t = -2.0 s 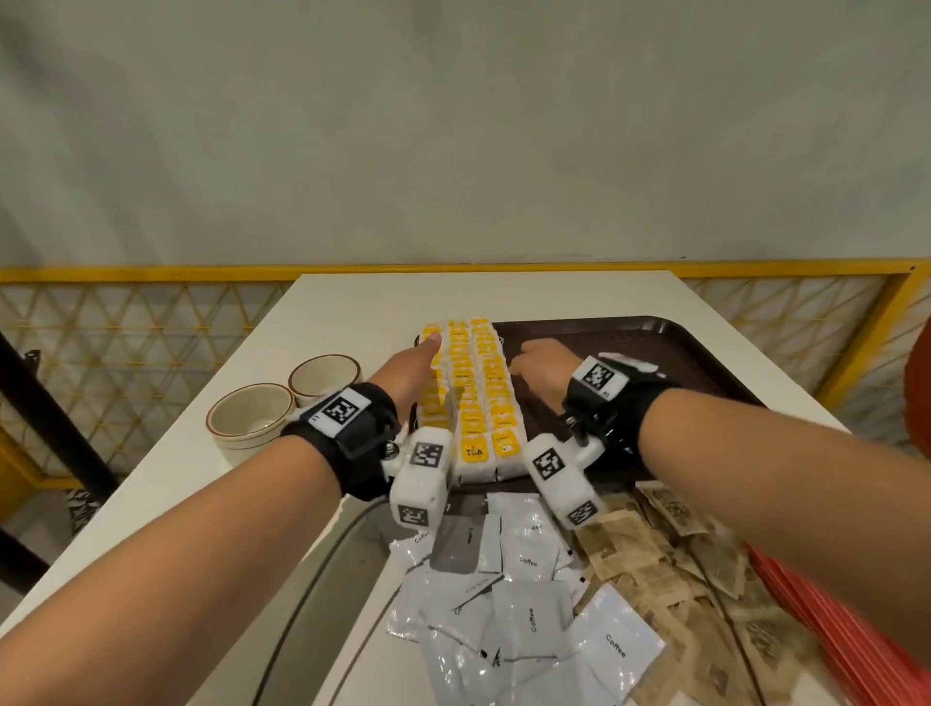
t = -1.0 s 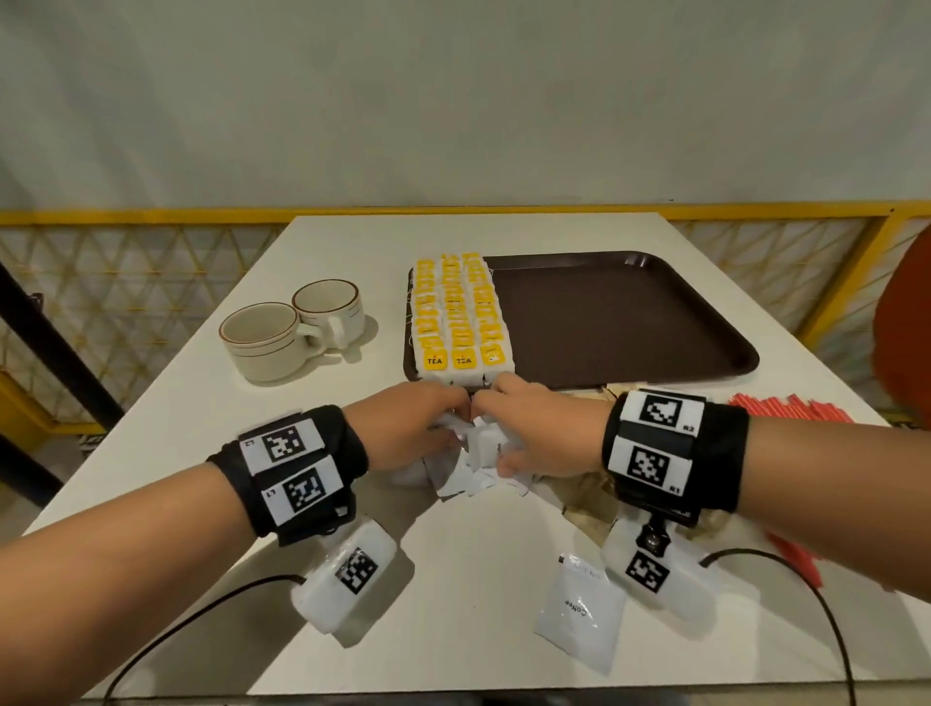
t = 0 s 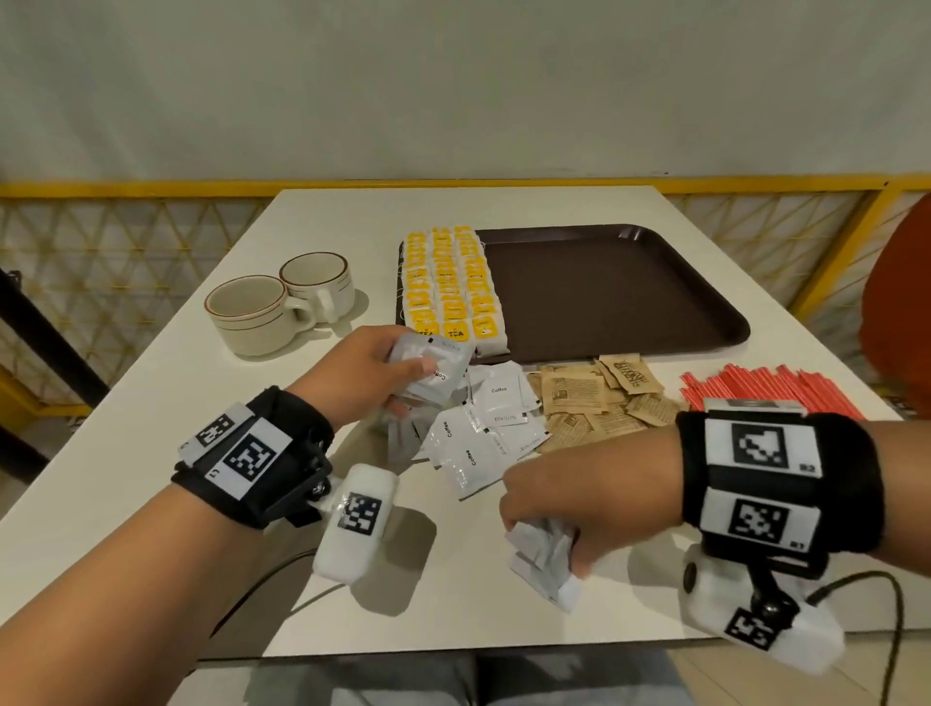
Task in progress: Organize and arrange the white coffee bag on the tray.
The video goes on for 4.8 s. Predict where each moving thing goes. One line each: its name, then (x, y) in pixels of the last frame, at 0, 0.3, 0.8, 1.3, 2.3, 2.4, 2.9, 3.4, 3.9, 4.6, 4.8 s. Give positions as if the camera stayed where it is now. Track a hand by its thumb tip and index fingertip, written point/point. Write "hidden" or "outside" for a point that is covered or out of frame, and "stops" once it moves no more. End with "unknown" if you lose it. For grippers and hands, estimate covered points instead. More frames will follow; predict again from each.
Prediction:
bunch of white coffee sachets: (541, 550) (516, 370) (498, 337) (515, 319) (529, 298) (544, 291) (523, 283) (550, 164) (543, 129) (523, 118) (537, 120)
white coffee sachet: (432, 365) (440, 321) (459, 322) (477, 324) (449, 314) (448, 310) (451, 266) (455, 180) (458, 151) (435, 129) (444, 139)
left hand: (436, 358)/(444, 354) (446, 313)/(455, 310) (486, 322)/(500, 318) (469, 332)/(474, 323) (456, 319)/(461, 301) (451, 314)/(454, 293) (444, 268)/(428, 247) (465, 206)/(456, 169) (453, 136)/(450, 139) (433, 139)/(432, 111) (421, 142)/(422, 115)
right hand: (570, 567)/(520, 533) (501, 415)/(503, 383) (485, 328)/(495, 310) (505, 312)/(506, 293) (523, 298)/(529, 278) (530, 293)/(536, 274) (517, 281)/(518, 259) (544, 156)/(547, 137) (535, 116)/(556, 79) (505, 108)/(509, 75) (527, 110)/(532, 80)

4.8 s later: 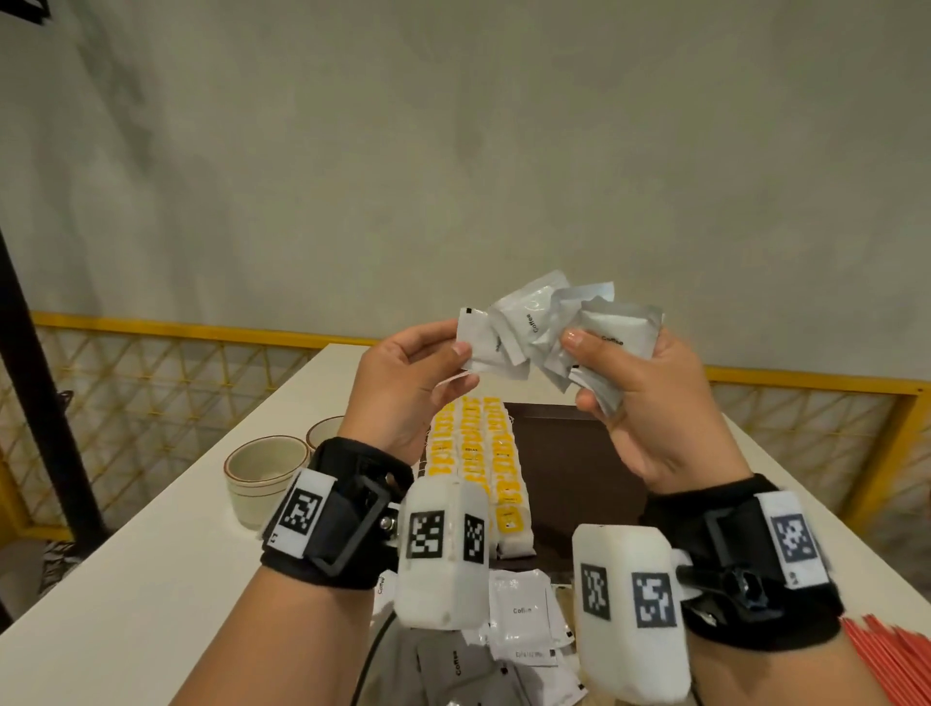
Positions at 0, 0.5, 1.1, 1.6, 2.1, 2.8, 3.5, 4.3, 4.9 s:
bunch of white coffee sachets: (572, 329) (533, 351) (593, 329) (596, 325) (600, 329) (578, 336) (540, 375) (569, 361) (552, 378)
white coffee sachet: (486, 344) (456, 331) (465, 363) (453, 342) (472, 340) (464, 385) (458, 377) (463, 388) (443, 389)
left hand: (464, 345)/(468, 323) (493, 329)/(518, 320) (477, 345)/(509, 327) (448, 334)/(463, 323) (468, 346)/(422, 280) (475, 338)/(498, 358) (472, 347)/(505, 349) (512, 369)/(519, 365) (481, 378)/(490, 369)
right hand: (566, 333)/(571, 307) (531, 353)/(532, 330) (585, 331)/(588, 307) (595, 329)/(591, 307) (598, 334)/(601, 315) (566, 340)/(579, 320) (518, 387)/(518, 370) (548, 356)/(550, 343) (528, 384)/(518, 372)

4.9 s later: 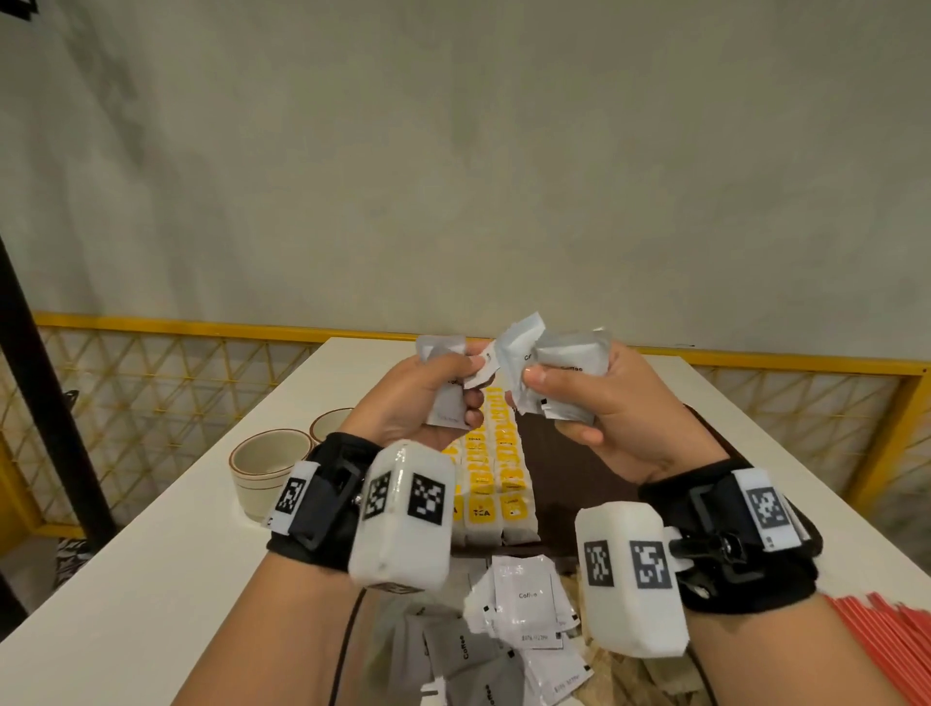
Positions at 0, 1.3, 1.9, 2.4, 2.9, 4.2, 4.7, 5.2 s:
bunch of white coffee sachets: (553, 364) (577, 348) (527, 370) (535, 366) (506, 365) (495, 365) (494, 375) (456, 369)
left hand: (482, 366)/(490, 357) (408, 300)/(472, 333) (507, 340)/(506, 331) (515, 348)/(499, 331) (496, 347)/(496, 335) (482, 332)/(478, 317) (472, 312)/(500, 333) (488, 333)/(483, 317)
right hand: (529, 370)/(518, 359) (551, 347)/(541, 330) (508, 371)/(503, 356) (532, 358)/(525, 346) (531, 357)/(523, 348) (523, 356)/(533, 349) (488, 389)/(488, 380) (558, 347)/(549, 331)

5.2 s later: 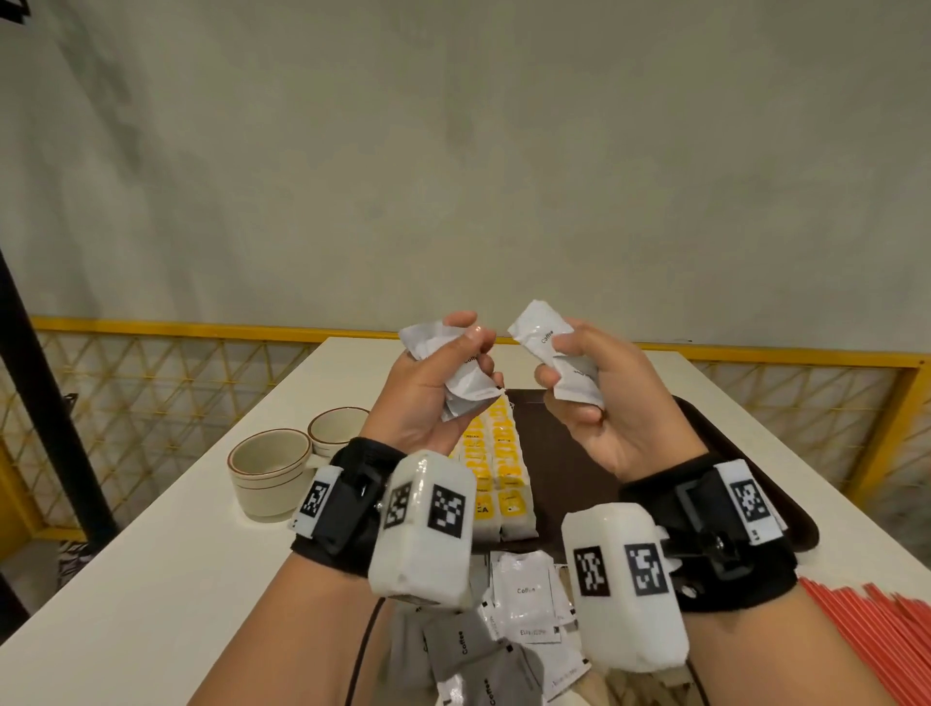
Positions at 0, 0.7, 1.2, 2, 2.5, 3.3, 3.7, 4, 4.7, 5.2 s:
bunch of white coffee sachets: (451, 367) (461, 369) (462, 366) (443, 362) (445, 357) (475, 379) (500, 412) (495, 411) (503, 393) (495, 398)
left hand: (483, 330)/(478, 314) (476, 319)/(490, 335) (473, 330)/(479, 309) (469, 341)/(464, 311) (475, 327)/(469, 318) (464, 318)/(504, 339) (516, 327)/(548, 395) (464, 325)/(533, 384) (537, 394)/(546, 384) (533, 392)/(543, 390)
right hand: (552, 343)/(544, 327) (502, 359)/(515, 355) (501, 375)/(499, 342) (564, 334)/(573, 319) (553, 346)/(605, 279) (494, 399)/(503, 302) (469, 453)/(467, 367) (466, 454)/(462, 369) (489, 454)/(488, 342) (514, 403)/(513, 384)

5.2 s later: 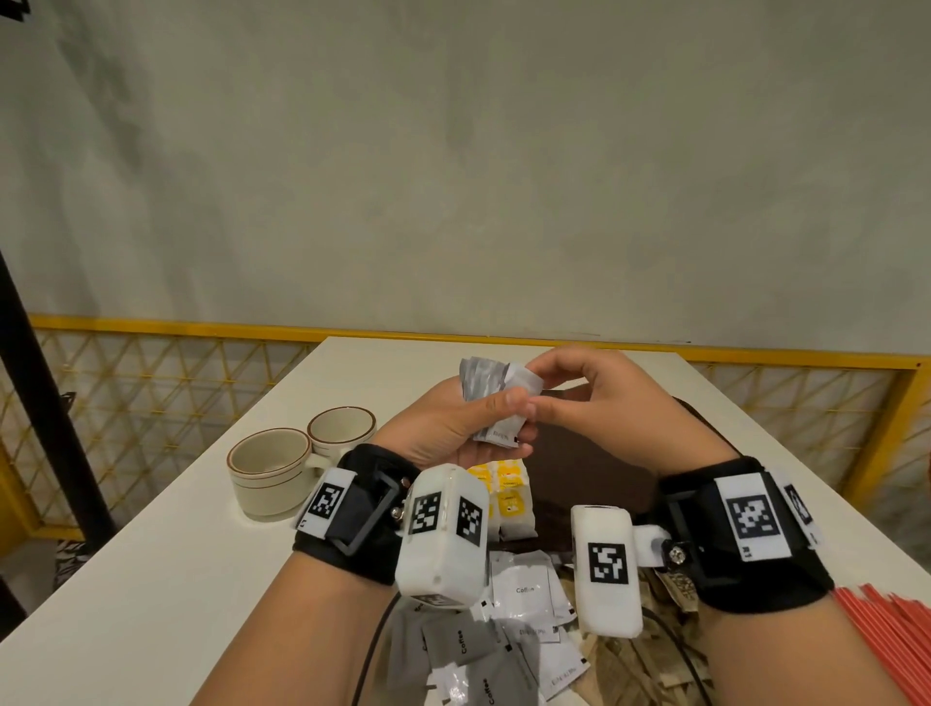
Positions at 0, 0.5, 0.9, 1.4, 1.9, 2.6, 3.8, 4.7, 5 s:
bunch of white coffee sachets: (495, 397) (466, 378) (471, 337) (498, 347) (511, 365) (507, 359) (503, 352) (497, 340) (504, 328)
white coffee sachet: hidden (525, 373) (545, 354) (537, 382) (529, 388) (525, 393) (526, 395) (523, 399) (525, 381)
left hand: (533, 392)/(543, 390) (488, 341)/(518, 365) (488, 342)/(491, 337) (505, 372)/(494, 363) (512, 380)/(508, 365) (503, 375)/(500, 361) (505, 372)/(495, 362) (518, 354)/(502, 351) (506, 283)/(527, 335)
right hand: (514, 403)/(512, 384) (522, 385)/(514, 369) (548, 361)/(540, 351) (544, 392)/(552, 386) (532, 399)/(543, 392) (529, 406)/(538, 393) (524, 404)/(535, 390) (529, 400)/(534, 386) (530, 336)/(522, 323)

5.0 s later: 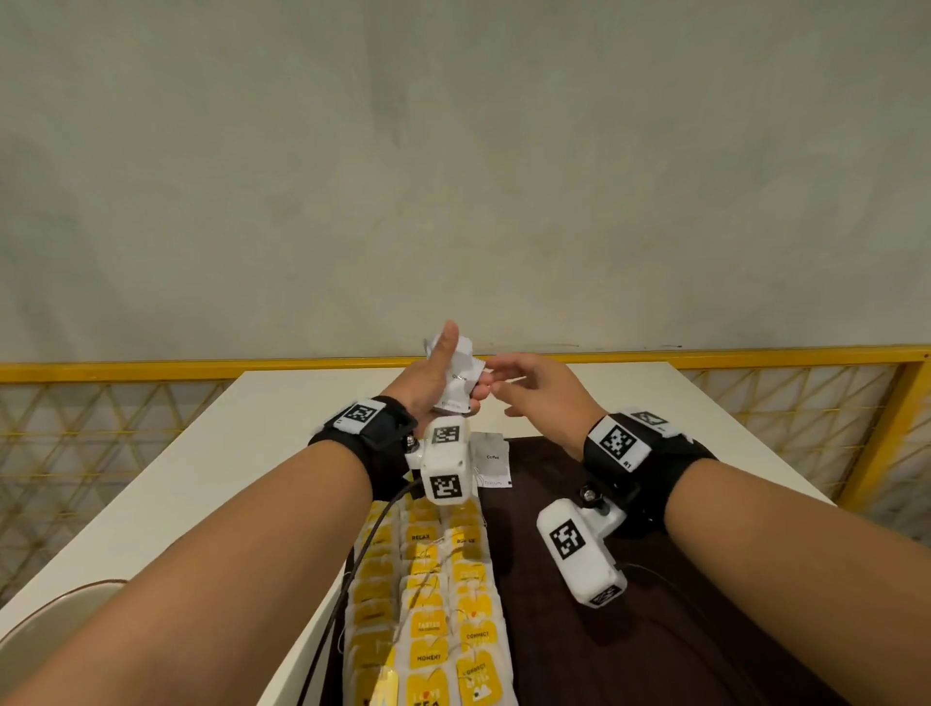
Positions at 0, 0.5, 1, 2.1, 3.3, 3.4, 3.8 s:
bunch of white coffee sachets: (457, 374) (457, 373) (486, 411) (477, 396) (490, 425) stops
white coffee sachet: hidden (469, 378) (518, 467) (500, 476) (503, 494) stops
left hand: (454, 313)/(490, 379) (447, 313)/(476, 359) (493, 434)/(483, 431) (479, 420)/(468, 406) (479, 454)/(471, 434) stops
right hand: (494, 380)/(482, 362) (467, 382)/(473, 386) (532, 475)/(526, 459) (494, 480)/(504, 452) (513, 493)/(502, 476) (513, 494)/(496, 471) (499, 481)/(494, 470)

